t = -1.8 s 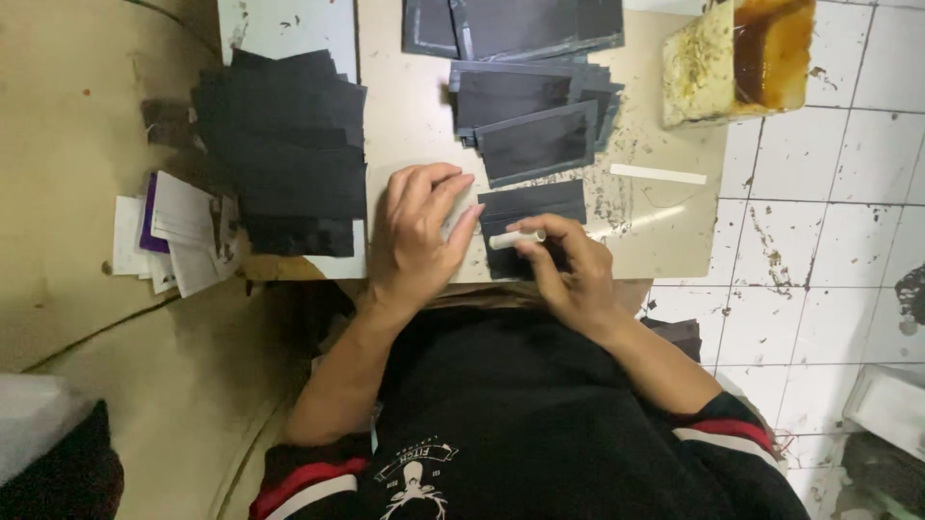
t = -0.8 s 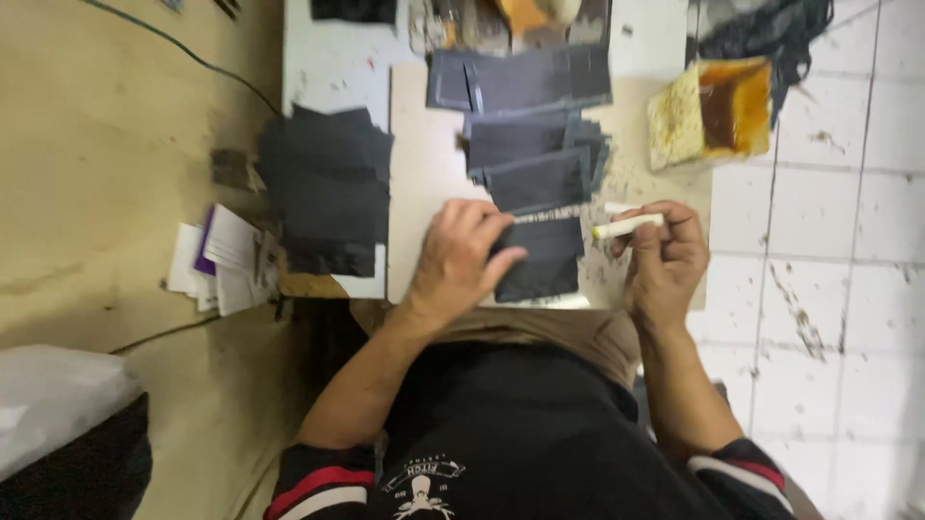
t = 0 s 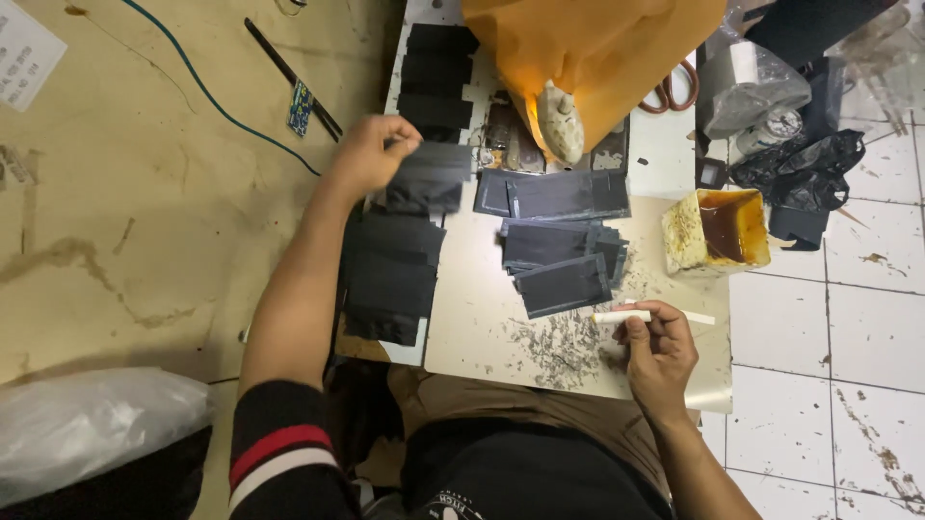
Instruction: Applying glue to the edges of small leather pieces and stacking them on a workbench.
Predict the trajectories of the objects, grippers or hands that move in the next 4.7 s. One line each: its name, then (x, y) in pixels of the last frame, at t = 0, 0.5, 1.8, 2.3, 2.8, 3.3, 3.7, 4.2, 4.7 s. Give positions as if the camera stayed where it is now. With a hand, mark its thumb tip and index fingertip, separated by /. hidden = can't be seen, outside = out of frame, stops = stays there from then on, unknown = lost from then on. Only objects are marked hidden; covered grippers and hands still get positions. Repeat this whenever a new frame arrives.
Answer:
white glue applicator stick: (622, 316) (620, 308) (607, 320) (605, 321) (608, 323) (607, 323) (607, 324) (608, 325) (649, 328)
black leather card-slot panel: (429, 178) (424, 155) (433, 178) stops
black leather card-slot panel: (384, 316) (384, 316) (384, 316) (384, 316) (393, 319) (429, 313) (461, 328) (478, 347) (545, 359)
left hand: (415, 142)/(421, 139) (414, 129)/(413, 122) (407, 302)/(407, 272) (406, 318)/(406, 284) (406, 312)/(399, 283) (428, 320)/(428, 306) (461, 330)/(465, 316) (483, 339)/(485, 326) (560, 339)/(565, 326)
right hand: (632, 315)/(640, 305) (627, 309)/(635, 297) (621, 318)/(619, 307) (618, 323)/(617, 309) (618, 324)/(617, 312) (619, 324)/(617, 312) (619, 324)/(618, 313) (621, 324)/(618, 315) (667, 327)/(671, 315)

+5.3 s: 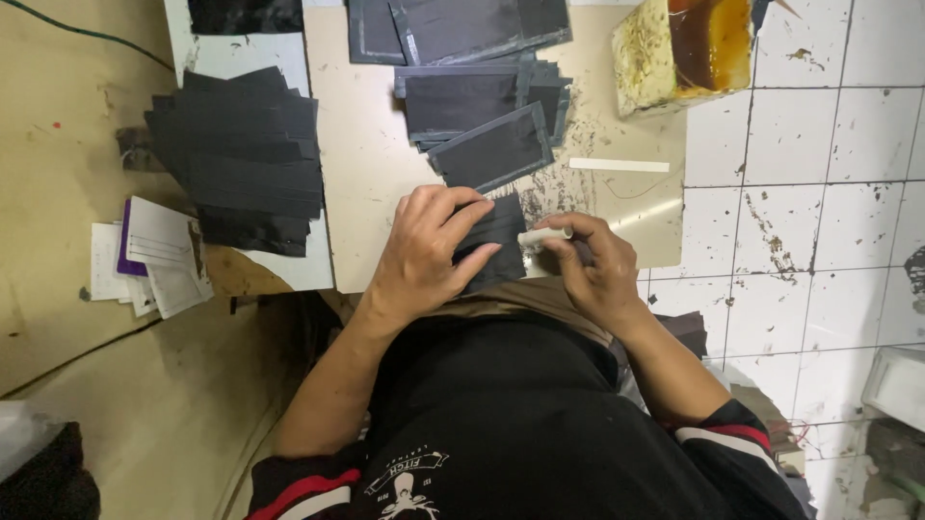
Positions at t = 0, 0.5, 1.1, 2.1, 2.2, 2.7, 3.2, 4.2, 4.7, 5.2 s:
white glue applicator stick: (545, 235) (529, 242) (742, 331) (433, 263) (440, 271) (629, 206) (567, 195) (562, 190) (573, 190) (608, 193)
black leather card-slot panel: (484, 241) (484, 242) (474, 241) (471, 241) (471, 241) (479, 246) (476, 253) (249, 32) stops
bunch of dark leather rectangles: (490, 150) (490, 150) (490, 150) (490, 150) (490, 150) (490, 150) (490, 150) (490, 150) (490, 150) (508, 158)
left hand: (491, 246)/(491, 208) (491, 244)/(490, 208) (449, 230)/(430, 188) (419, 231)/(410, 199) (421, 233)/(411, 199) (452, 238)/(435, 200) (463, 235)/(456, 216) outside (483, 153)/(480, 154) (499, 165)/(495, 137)
right hand: (542, 235)/(552, 222) (524, 248)/(525, 233) (766, 343)/(803, 338) (433, 269)/(430, 255) (439, 272)/(436, 259) (648, 205)/(661, 194) (588, 194)/(597, 179) (568, 192)/(579, 178) (578, 190)/(589, 176) (619, 197)/(627, 183)

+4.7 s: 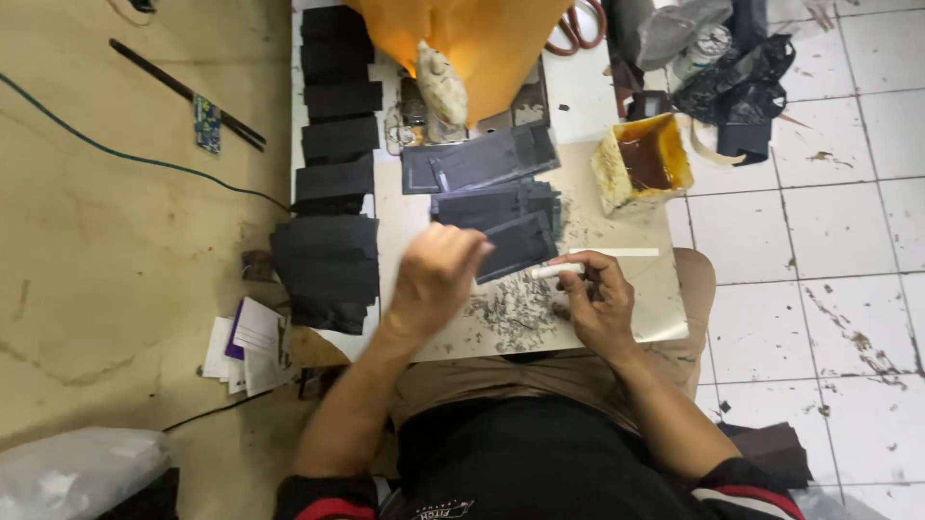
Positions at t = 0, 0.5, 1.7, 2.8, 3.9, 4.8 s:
white glue applicator stick: (558, 270) (589, 272) (586, 273) (587, 272) (575, 279) (566, 289)
bunch of dark leather rectangles: (513, 246) (514, 253) (504, 239) (489, 231) (511, 245) (445, 295)
left hand: (485, 246)/(483, 247) (508, 259)/(501, 238) (489, 246)/(493, 230) (476, 234)/(479, 217) (489, 260)/(493, 252) (440, 307)/(442, 281)
right hand: (561, 269)/(569, 259) (598, 275)/(603, 264) (594, 274)/(600, 263) (593, 274)/(597, 262) (577, 281)/(582, 271) (572, 295)/(571, 281)

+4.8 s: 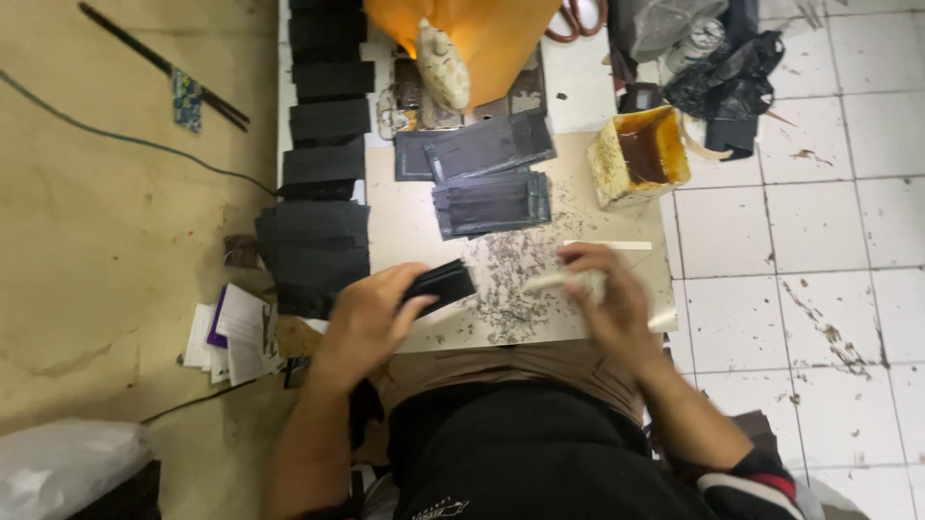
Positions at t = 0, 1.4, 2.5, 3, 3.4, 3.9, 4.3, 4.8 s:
white glue applicator stick: (556, 282) (562, 237) stops
bunch of dark leather rectangles: (434, 286) (482, 237) (488, 227) stops
bunch of dark leather rectangles: (476, 147) (476, 147) (485, 137) (444, 146) (456, 143) (449, 124) (488, 132) (497, 137)
left hand: (429, 298)/(431, 271) (479, 245)/(477, 214) (483, 158)/(479, 128) (428, 143)/(427, 132) (444, 151)/(440, 128) (440, 125)/(435, 115) (490, 138)/(495, 108) (495, 149)/(491, 115)
right hand: (562, 287)/(562, 274) (569, 239)/(578, 228) (557, 245)/(564, 236) stops

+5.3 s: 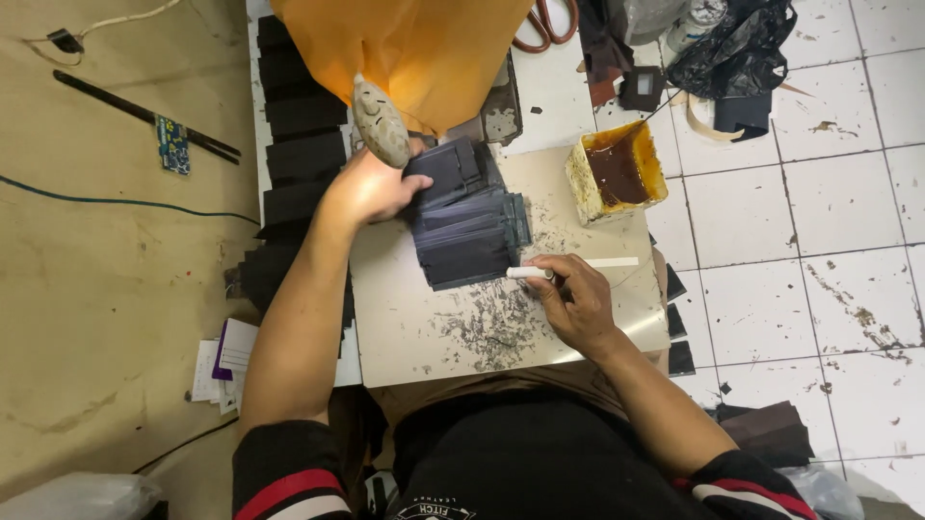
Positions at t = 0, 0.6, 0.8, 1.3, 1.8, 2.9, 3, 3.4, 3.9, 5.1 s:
white glue applicator stick: (530, 272) (531, 272) (530, 271) (534, 276) (460, 337) (661, 197) (653, 174) (607, 164) (613, 170) (587, 281)
bunch of dark leather rectangles: (442, 170) (440, 170) (410, 182) (432, 308) (419, 331) (374, 342) (373, 341) (381, 333) stops
left hand: (428, 179)/(425, 157) (427, 183)/(419, 159) (392, 204)/(382, 179) (420, 333)/(418, 295) (411, 355)/(407, 313) (361, 348)/(359, 329) (361, 347)/(356, 329) (381, 347)/(359, 320) (382, 343)/(359, 315) (368, 335)/(366, 332)
right hand: (528, 276)/(534, 265) (528, 275)/(536, 264) (527, 273)/(534, 262) (545, 275)/(550, 267) (484, 326)/(476, 321) (681, 187)/(683, 182) (665, 167)/(665, 159) (613, 157)/(604, 161) (620, 160)/(616, 152) (598, 272)/(592, 251)

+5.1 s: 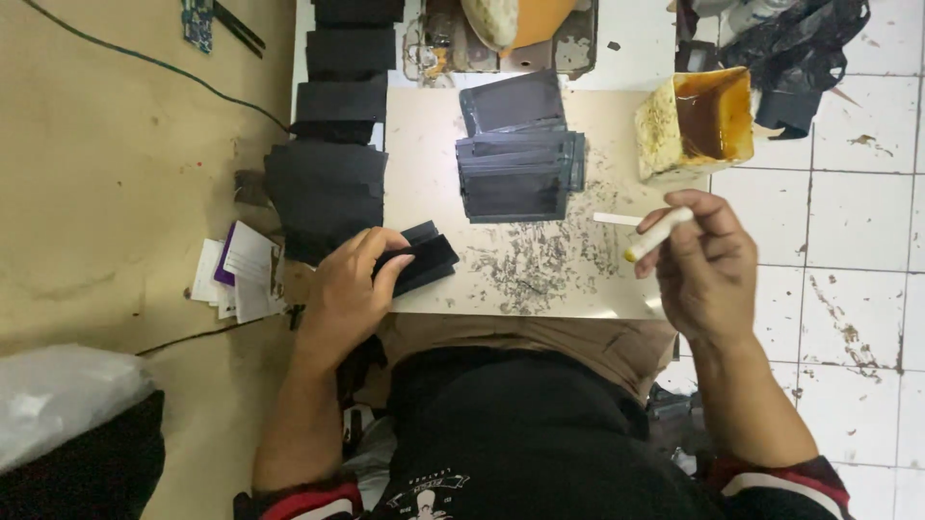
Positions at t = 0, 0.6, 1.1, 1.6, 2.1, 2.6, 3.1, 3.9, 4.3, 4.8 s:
white glue applicator stick: (658, 234) (579, 237) (564, 232) (563, 257) (559, 282) (738, 158) (698, 107) (595, 240) (548, 208) (547, 239)
bunch of dark leather rectangles: (410, 260) (386, 265) stops
single dark leather rectangle: (416, 261) (511, 269) (510, 270) (511, 270) (510, 271) (513, 266) stops
left hand: (404, 257)/(403, 253) (519, 259)/(514, 244) (519, 257)/(512, 245) (518, 257)/(512, 244) (518, 263)/(515, 242) (499, 255)/(497, 243) (506, 249)/(499, 212) (508, 250)/(494, 219) stops
right hand: (675, 225)/(670, 203) (584, 235)/(585, 220) (567, 231)/(567, 217) (565, 253)/(563, 241) (556, 284)/(554, 274) (745, 152)/(755, 142) (708, 98)/(693, 95) (596, 237)/(597, 212) (552, 204)/(551, 191) (548, 234)/(547, 221)

